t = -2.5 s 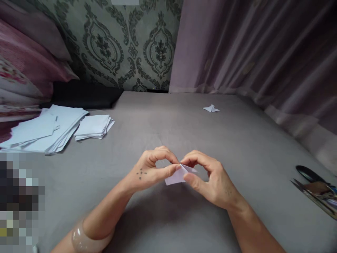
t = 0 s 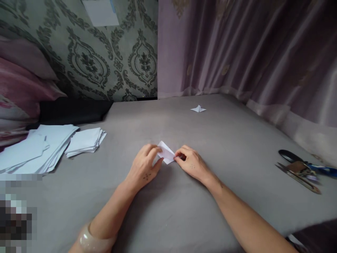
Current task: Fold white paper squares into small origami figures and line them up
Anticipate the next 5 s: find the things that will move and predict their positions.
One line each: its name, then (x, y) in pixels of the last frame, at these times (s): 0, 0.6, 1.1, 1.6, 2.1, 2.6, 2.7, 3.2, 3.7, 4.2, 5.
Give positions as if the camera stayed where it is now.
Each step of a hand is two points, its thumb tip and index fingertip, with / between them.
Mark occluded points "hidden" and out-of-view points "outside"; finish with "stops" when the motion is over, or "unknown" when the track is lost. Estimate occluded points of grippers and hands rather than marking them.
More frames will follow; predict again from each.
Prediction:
left hand: (161, 158)/(163, 152) (161, 162)/(165, 164) (165, 160)/(166, 160) (166, 157)/(165, 158) (157, 161)/(157, 156) (164, 161)/(163, 159) (163, 160)/(163, 159) (162, 156)/(164, 143) (166, 160)/(170, 159) (172, 166)/(175, 162) (175, 167)/(177, 160)
right hand: (176, 157)/(175, 158) (180, 160)/(177, 163) (178, 160)/(176, 160) (178, 157)/(177, 158) (179, 164)/(172, 164) (178, 164)/(170, 162) (179, 165)/(169, 162) (178, 164)/(170, 162) (181, 165)/(172, 167) (189, 159)/(181, 161) (182, 153)/(178, 152)

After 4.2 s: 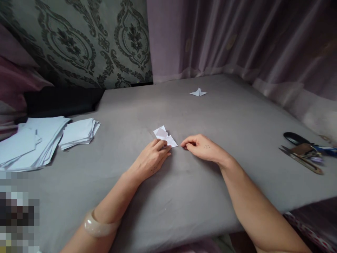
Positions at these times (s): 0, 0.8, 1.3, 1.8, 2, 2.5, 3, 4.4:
white paper being folded into origami: (165, 137) (166, 137) (157, 135) (163, 141) (163, 141) (162, 140) (164, 138) (167, 138)
left hand: (170, 154)/(173, 150) (174, 155)/(176, 148) (156, 141)/(152, 130) (161, 151)/(162, 152) (159, 152)/(163, 144) (154, 147)/(161, 147) (162, 146)/(160, 143) (175, 160)/(179, 148)
right hand: (188, 146)/(180, 148) (181, 140)/(176, 140) (173, 141)/(170, 142) (173, 147)/(172, 148) (173, 146)/(173, 147) (172, 149)/(166, 151) (169, 147)/(169, 148) (183, 141)/(180, 141)

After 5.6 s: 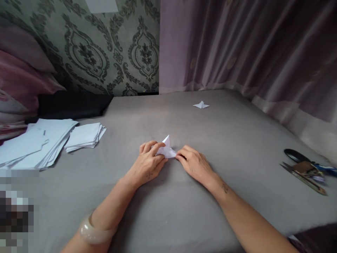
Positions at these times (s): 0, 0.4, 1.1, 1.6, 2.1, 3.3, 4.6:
left hand: (165, 159)/(164, 160) (167, 156)/(165, 148) (162, 154)/(162, 150) (165, 160)/(171, 158) (164, 159)/(176, 158) (164, 153)/(170, 145) (165, 147)/(166, 149)
right hand: (178, 156)/(177, 158) (178, 156)/(173, 158) (179, 162)/(169, 160) (187, 161)/(176, 165) (193, 156)/(183, 159) (183, 153)/(176, 148) (177, 151)/(175, 152)

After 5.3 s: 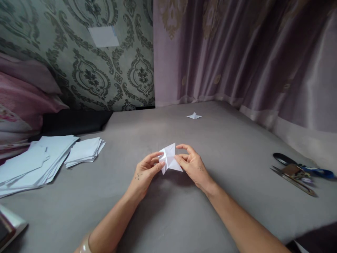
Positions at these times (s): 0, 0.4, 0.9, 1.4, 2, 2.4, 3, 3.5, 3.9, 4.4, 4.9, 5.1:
white paper being folded into origami: (170, 158) (167, 159) (167, 160) (166, 164) (168, 170) (167, 170) (168, 173) (165, 172) (167, 170) (163, 165) stops
left hand: (165, 162)/(163, 155) (162, 160)/(161, 156) (163, 161)/(164, 160) (164, 161)/(164, 163) (166, 165)/(165, 166) (166, 164)/(164, 166) (168, 164)/(167, 165) (165, 161)/(165, 165) (167, 163)/(161, 175) (161, 158)/(159, 175) (166, 164)/(165, 159) (166, 162)/(166, 161)
right hand: (175, 156)/(176, 149) (172, 161)/(170, 154) (172, 160)/(171, 159) (172, 160)/(170, 161) (168, 164)/(166, 166) (168, 164)/(167, 164) (169, 166)/(165, 165) (167, 164)/(168, 167) (169, 163)/(169, 164) (166, 166)/(165, 166) (166, 166)/(166, 169) (165, 166)/(166, 172)

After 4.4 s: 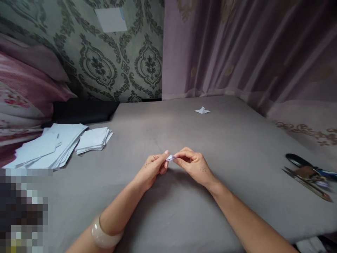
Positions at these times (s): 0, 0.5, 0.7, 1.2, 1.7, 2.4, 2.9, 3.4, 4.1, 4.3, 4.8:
white paper being folded into origami: (171, 158) (173, 158) (172, 160) (168, 165) (167, 162) (173, 155) (173, 156) (170, 149) stops
left hand: (168, 151)/(166, 168) (174, 158)/(173, 153) (174, 156)/(174, 155) (173, 156)/(170, 163) (163, 147)/(168, 161) (172, 156)/(171, 163) (169, 156)/(169, 157) (169, 150)/(168, 150) (163, 154)/(168, 150) (165, 153)/(168, 151) (165, 149)/(168, 150)
right hand: (174, 159)/(173, 159) (174, 159)/(173, 163) (173, 159)/(174, 165) (171, 164)/(173, 171) (171, 163)/(173, 170) (177, 152)/(174, 156) (174, 157)/(172, 157) (174, 147)/(173, 151) (177, 151)/(170, 148) (175, 151)/(170, 149) (174, 150)/(170, 149)

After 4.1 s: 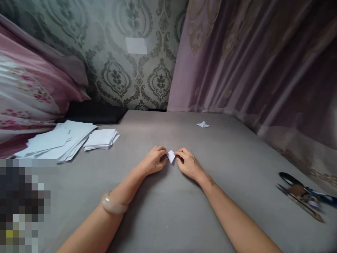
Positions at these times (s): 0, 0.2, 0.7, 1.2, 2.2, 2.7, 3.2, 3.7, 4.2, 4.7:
left hand: (165, 159)/(170, 156) (167, 159)/(170, 157) (168, 155)/(170, 156) (168, 157)/(169, 159) (167, 156)/(166, 158) (164, 160)/(168, 164) (161, 158)/(167, 162) (161, 158)/(167, 160) stops

